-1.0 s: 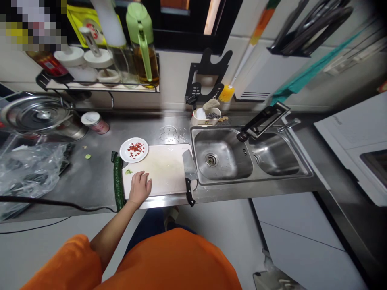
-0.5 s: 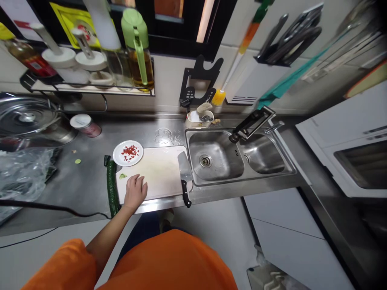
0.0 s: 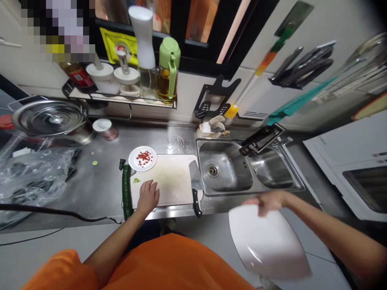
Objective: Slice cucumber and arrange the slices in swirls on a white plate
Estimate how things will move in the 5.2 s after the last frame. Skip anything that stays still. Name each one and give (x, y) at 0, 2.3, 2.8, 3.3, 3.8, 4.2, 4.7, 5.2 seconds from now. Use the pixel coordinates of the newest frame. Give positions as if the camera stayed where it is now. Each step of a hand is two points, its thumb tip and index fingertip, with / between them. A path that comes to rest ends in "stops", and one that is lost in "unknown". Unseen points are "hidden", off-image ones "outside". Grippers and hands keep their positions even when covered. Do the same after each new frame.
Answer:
white square plate: (268, 242) (174, 142) stops
long green cucumber: (126, 192) (127, 185) (125, 194) (154, 188) (152, 190) stops
black-handled kitchen knife: (195, 184) (195, 184) (194, 180) (195, 180) (182, 180) (182, 179) (181, 177) (179, 176)
left hand: (157, 190)/(157, 183) (140, 185)/(137, 179) (129, 184)/(123, 179) (163, 186)/(169, 178) (169, 185)/(172, 177) (170, 183)/(173, 177) (172, 183)/(171, 174) (174, 184)/(175, 178)

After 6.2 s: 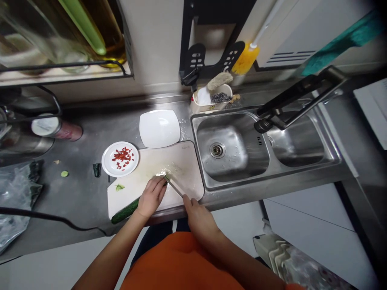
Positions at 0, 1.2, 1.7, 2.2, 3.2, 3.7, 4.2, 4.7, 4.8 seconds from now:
black-handled kitchen knife: (177, 189) (177, 187) (174, 183) (172, 178) (177, 189) (177, 188) (177, 187) (174, 182) (172, 180)
right hand: (195, 209)/(184, 196) (193, 205)/(185, 200) (190, 202)/(182, 198) (184, 194)/(178, 191) (195, 210)/(185, 201) (195, 210)/(185, 201) (195, 207)/(185, 203) (188, 201)/(181, 197) (185, 198)/(179, 194)

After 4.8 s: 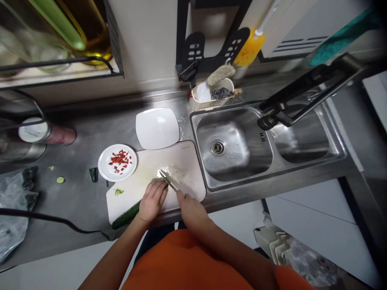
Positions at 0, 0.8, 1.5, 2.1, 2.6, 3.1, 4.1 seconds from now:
black-handled kitchen knife: (172, 184) (177, 181) (177, 191) (176, 189) (173, 183) (170, 179) (177, 192)
right hand: (187, 201)/(180, 197) (192, 203)/(184, 194) (195, 213)/(186, 207) (193, 209)/(184, 204) (187, 203)/(179, 194) (185, 196)/(176, 190) (195, 213)/(186, 206)

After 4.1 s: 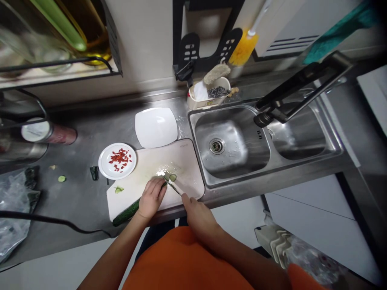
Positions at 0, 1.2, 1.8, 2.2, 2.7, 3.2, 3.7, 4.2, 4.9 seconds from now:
black-handled kitchen knife: (176, 188) (169, 179) (177, 178) (174, 188) (174, 186) (171, 182) (170, 176) (174, 182) (174, 185)
right hand: (194, 208)/(185, 202) (182, 194)/(176, 191) (192, 198)/(184, 190) (191, 206)/(183, 201) (189, 204)/(183, 201) (185, 200)/(178, 196) (183, 194)/(175, 185) (190, 202)/(182, 195) (189, 203)/(182, 201)

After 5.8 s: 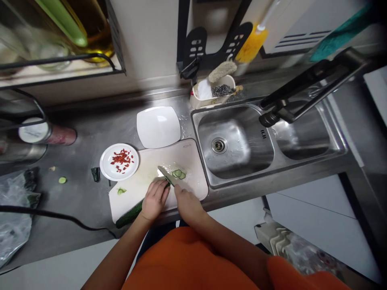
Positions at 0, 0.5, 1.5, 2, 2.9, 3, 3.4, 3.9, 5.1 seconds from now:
black-handled kitchen knife: (171, 179) (177, 183) (177, 189) (175, 184) (178, 180) (177, 184) (179, 191) (179, 191) (173, 181)
right hand: (183, 194)/(177, 191) (192, 203)/(184, 197) (193, 208)/(186, 205) (190, 204)/(183, 201) (193, 200)/(185, 189) (194, 204)/(185, 196) (196, 211)/(189, 207) (196, 211)/(189, 208) (184, 197)/(177, 192)

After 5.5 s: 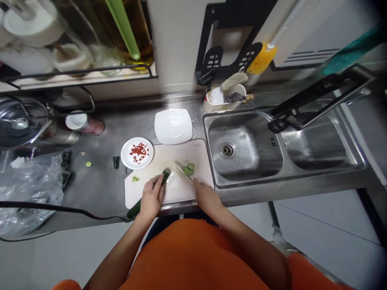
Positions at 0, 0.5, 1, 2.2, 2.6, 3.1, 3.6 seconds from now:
long green cucumber: (148, 195) (126, 195) stops
black-handled kitchen knife: (187, 176) (191, 175) (192, 176) (212, 186) (205, 184) (189, 185) (182, 180)
thin cucumber slice: hidden hidden hidden (181, 172) (184, 171) (168, 169) (165, 171)
left hand: (162, 186)/(161, 174) (130, 180)/(117, 173) (150, 182)/(137, 172) (183, 174)/(181, 168) (182, 174)/(182, 172) (166, 170)/(167, 168) (164, 171)/(163, 165)
right hand: (201, 191)/(194, 183) (199, 187)/(199, 184) (201, 187)/(200, 183) (224, 202)/(221, 194) (217, 200)/(213, 193) (201, 195)/(195, 192) (193, 193)/(188, 187)

